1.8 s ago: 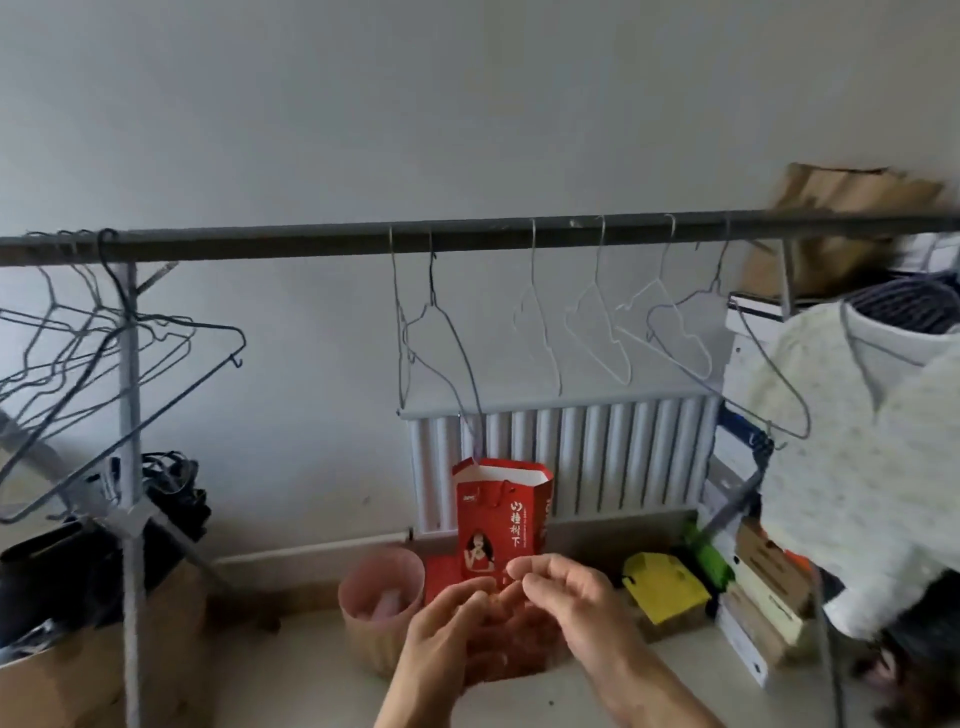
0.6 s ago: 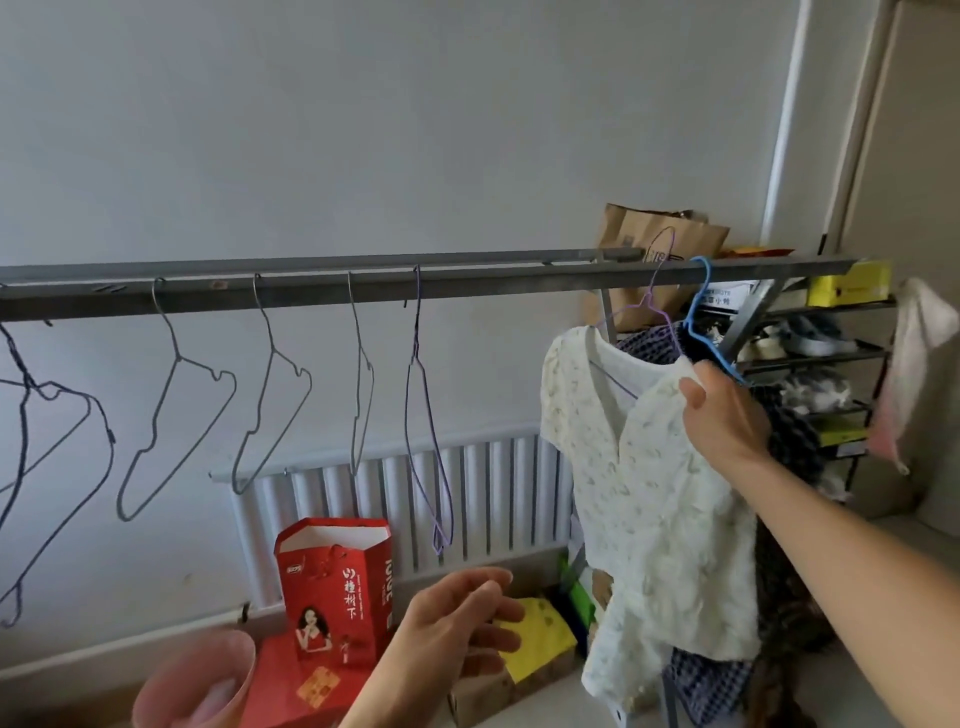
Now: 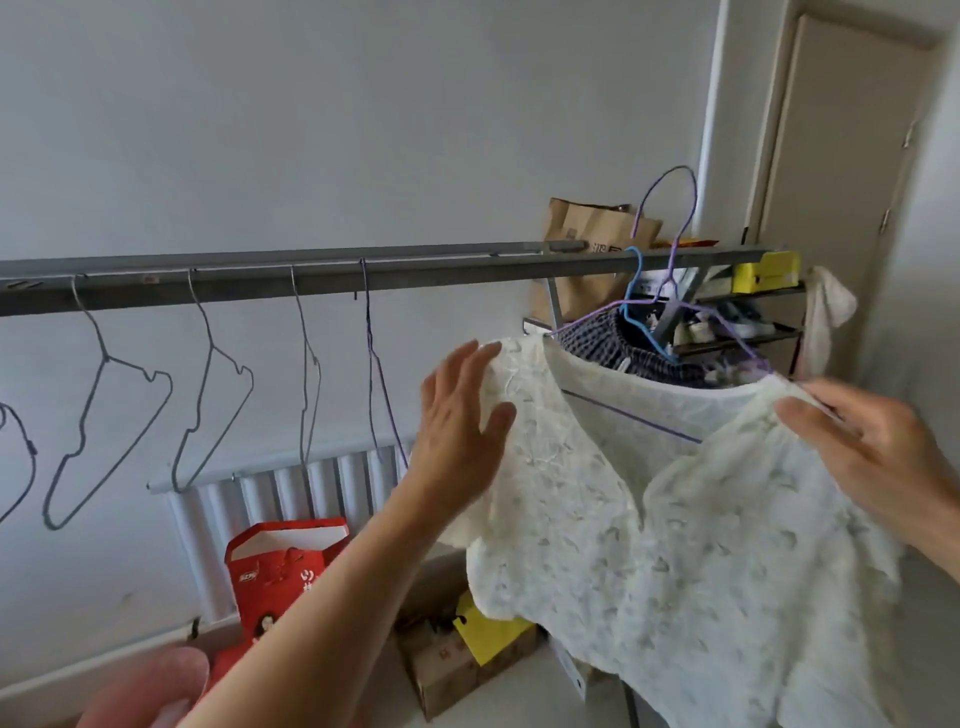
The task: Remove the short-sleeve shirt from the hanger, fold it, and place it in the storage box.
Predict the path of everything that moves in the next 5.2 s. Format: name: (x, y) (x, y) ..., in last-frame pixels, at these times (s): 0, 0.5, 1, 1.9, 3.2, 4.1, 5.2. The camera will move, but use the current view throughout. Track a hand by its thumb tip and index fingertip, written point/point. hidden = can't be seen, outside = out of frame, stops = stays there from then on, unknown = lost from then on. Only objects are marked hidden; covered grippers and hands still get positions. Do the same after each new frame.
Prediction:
white floral short-sleeve shirt: (690, 555) (721, 665) (743, 715) (555, 623) (520, 660) (507, 657) (389, 654)
purple wire hanger: (667, 330) (769, 385) (684, 386) (535, 367) (580, 440) (500, 414) (597, 428)
left hand: (513, 401)/(500, 342) (464, 376)/(457, 397) (549, 385)/(548, 430) (430, 399)/(427, 449) (418, 460)/(410, 505) (403, 443)/(372, 495) (375, 479)/(360, 533)
right hand: (789, 395)/(788, 423) outside (940, 468)/(905, 494) (765, 445)/(756, 487) (664, 444)/(651, 461) (658, 487)/(695, 450) (674, 384)/(658, 404)

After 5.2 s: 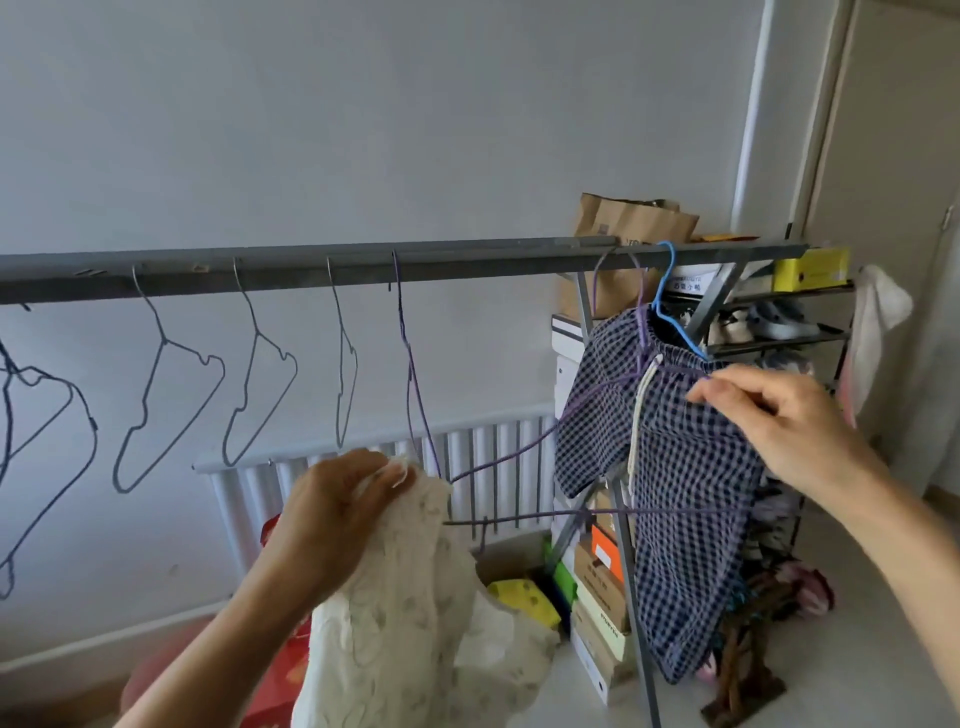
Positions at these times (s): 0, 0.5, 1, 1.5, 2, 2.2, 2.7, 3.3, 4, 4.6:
white floral short-sleeve shirt: (413, 615) (424, 568) (330, 621) outside outside outside outside hidden outside hidden
purple wire hanger: (622, 420) (534, 324) (500, 371) (433, 398) stops
left hand: (402, 460)/(387, 511) (392, 478)/(414, 496) (362, 455)/(369, 487) (193, 511)/(205, 536) outside outside outside outside outside outside
right hand: (702, 376)/(685, 397) (582, 296)/(583, 312) (528, 365)/(530, 361) (275, 530)/(300, 586) (55, 703)/outside outside outside outside outside outside

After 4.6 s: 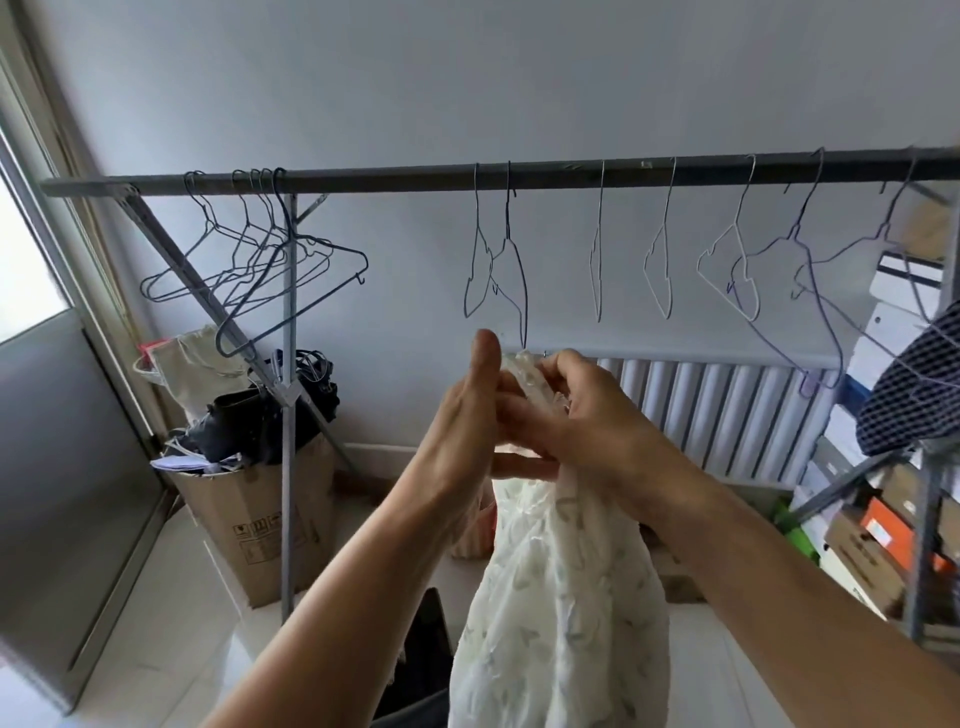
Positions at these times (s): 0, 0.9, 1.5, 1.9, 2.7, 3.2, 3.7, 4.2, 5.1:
white floral short-sleeve shirt: (562, 593) (481, 539) (488, 486) (485, 495) (534, 488) (539, 552) (487, 570) (512, 554) (508, 493)
left hand: (496, 326)/(576, 395) (533, 360)/(516, 369) (527, 288)/(479, 338) (545, 268)/(513, 315) (377, 363)/(491, 398) (456, 438)/(409, 361) (481, 499)/(470, 405) (447, 418)/(460, 436) (470, 485)/(495, 500)
right hand: (484, 389)/(506, 377) (565, 460)/(559, 456) (552, 378)/(548, 375) (510, 378)/(508, 402) (521, 428)/(518, 386) (518, 414)/(581, 352) (522, 456)/(516, 448) (545, 405)/(525, 424) (540, 429)/(526, 415)

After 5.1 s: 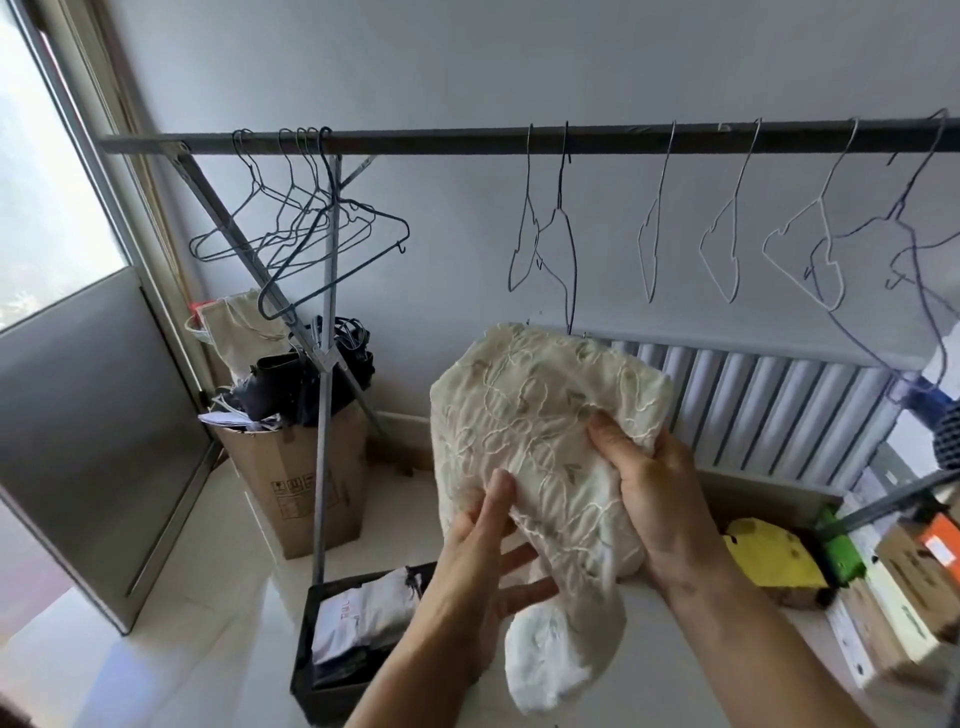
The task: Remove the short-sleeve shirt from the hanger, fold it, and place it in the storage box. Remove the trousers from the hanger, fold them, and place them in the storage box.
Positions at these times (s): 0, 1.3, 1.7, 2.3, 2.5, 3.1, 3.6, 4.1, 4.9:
white floral short-sleeve shirt: (547, 480) (367, 547) (302, 584) (325, 629) (336, 629) (343, 623) (332, 607) (331, 619) (331, 619)
left hand: (508, 468)/(531, 485) (320, 494)/(331, 498) (247, 551)/(284, 560) (302, 607)/(304, 607) (320, 616)/(318, 612) (333, 640)/(333, 613) (330, 618)/(326, 609) (328, 564)/(338, 562) (475, 488)/(493, 492)
right hand: (587, 416)/(572, 400) (373, 525)/(359, 504) unknown

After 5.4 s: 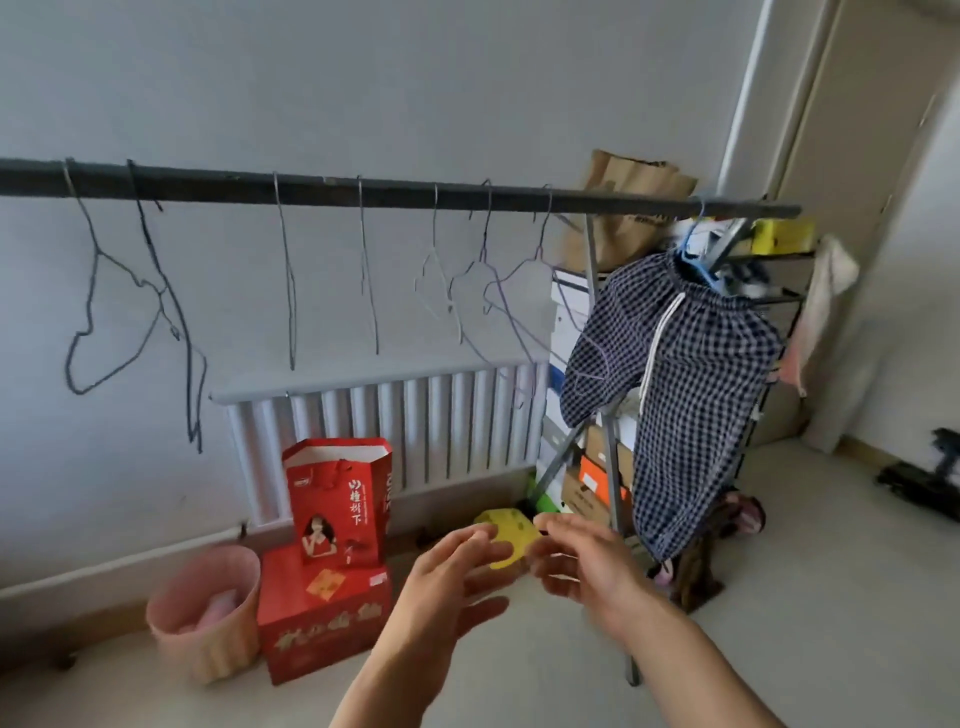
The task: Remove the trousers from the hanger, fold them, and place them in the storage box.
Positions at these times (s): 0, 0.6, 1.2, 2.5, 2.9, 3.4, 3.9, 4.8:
dark checked trousers: (682, 383) (671, 391) (662, 375) (646, 476) (625, 495) (565, 502) (533, 494) (507, 486)
blue hanger: (694, 263) (730, 248) (733, 228) (793, 284) (768, 333) (713, 340) (717, 333) (648, 290)
left hand: (488, 539)/(504, 533) (644, 412)/(656, 416) (654, 406)/(666, 407) (684, 293)/(692, 312) (708, 322)/(713, 340) (648, 324)/(652, 339) (570, 326)/(575, 339) (581, 315)/(588, 325)
right hand: (542, 523)/(531, 529) (731, 297)/(743, 269) (737, 274)/(741, 271) (876, 366)/(886, 363) (826, 322)/(813, 330) (809, 337)/(808, 318) (826, 296)/(807, 295) (712, 291)/(701, 289)

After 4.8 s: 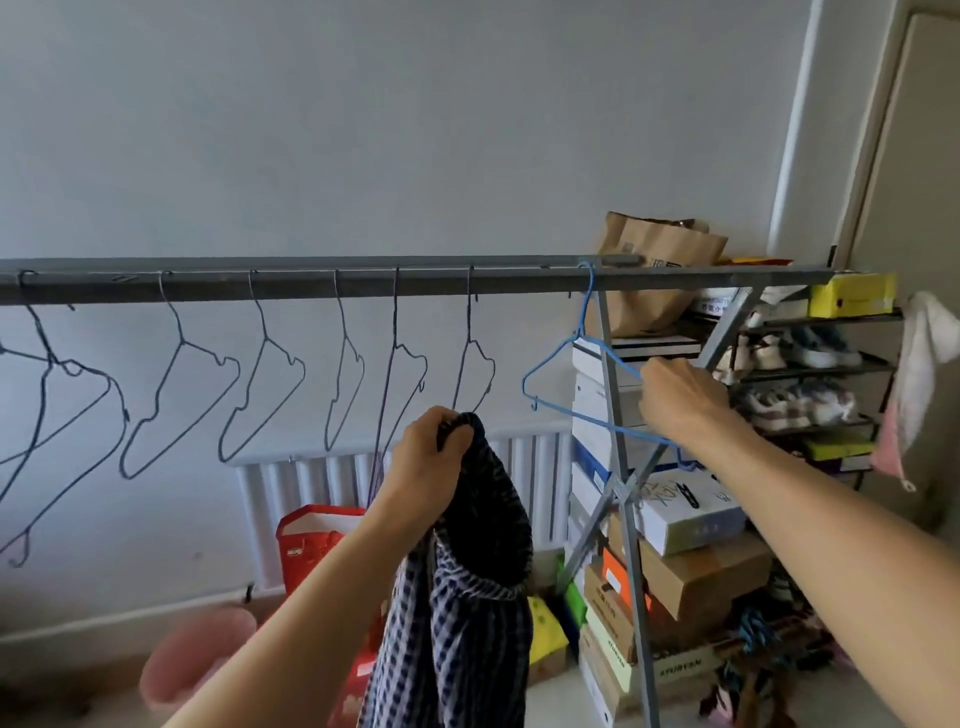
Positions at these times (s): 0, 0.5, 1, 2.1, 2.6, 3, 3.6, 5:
dark checked trousers: (458, 600) (425, 686) outside outside outside outside outside outside
blue hanger: (593, 383) (566, 401) stops
left hand: (463, 425)/(468, 437) (385, 444)/(392, 455) (189, 549)/(194, 567) (146, 590)/(127, 607) (65, 647)/(59, 576) outside/(33, 597) outside/(6, 655) outside
right hand: (662, 390)/(654, 385) (434, 660)/(438, 614) (407, 563)/(422, 608) (159, 629)/(174, 592) (174, 587)/(212, 504) (129, 559)/(202, 502) outside outside

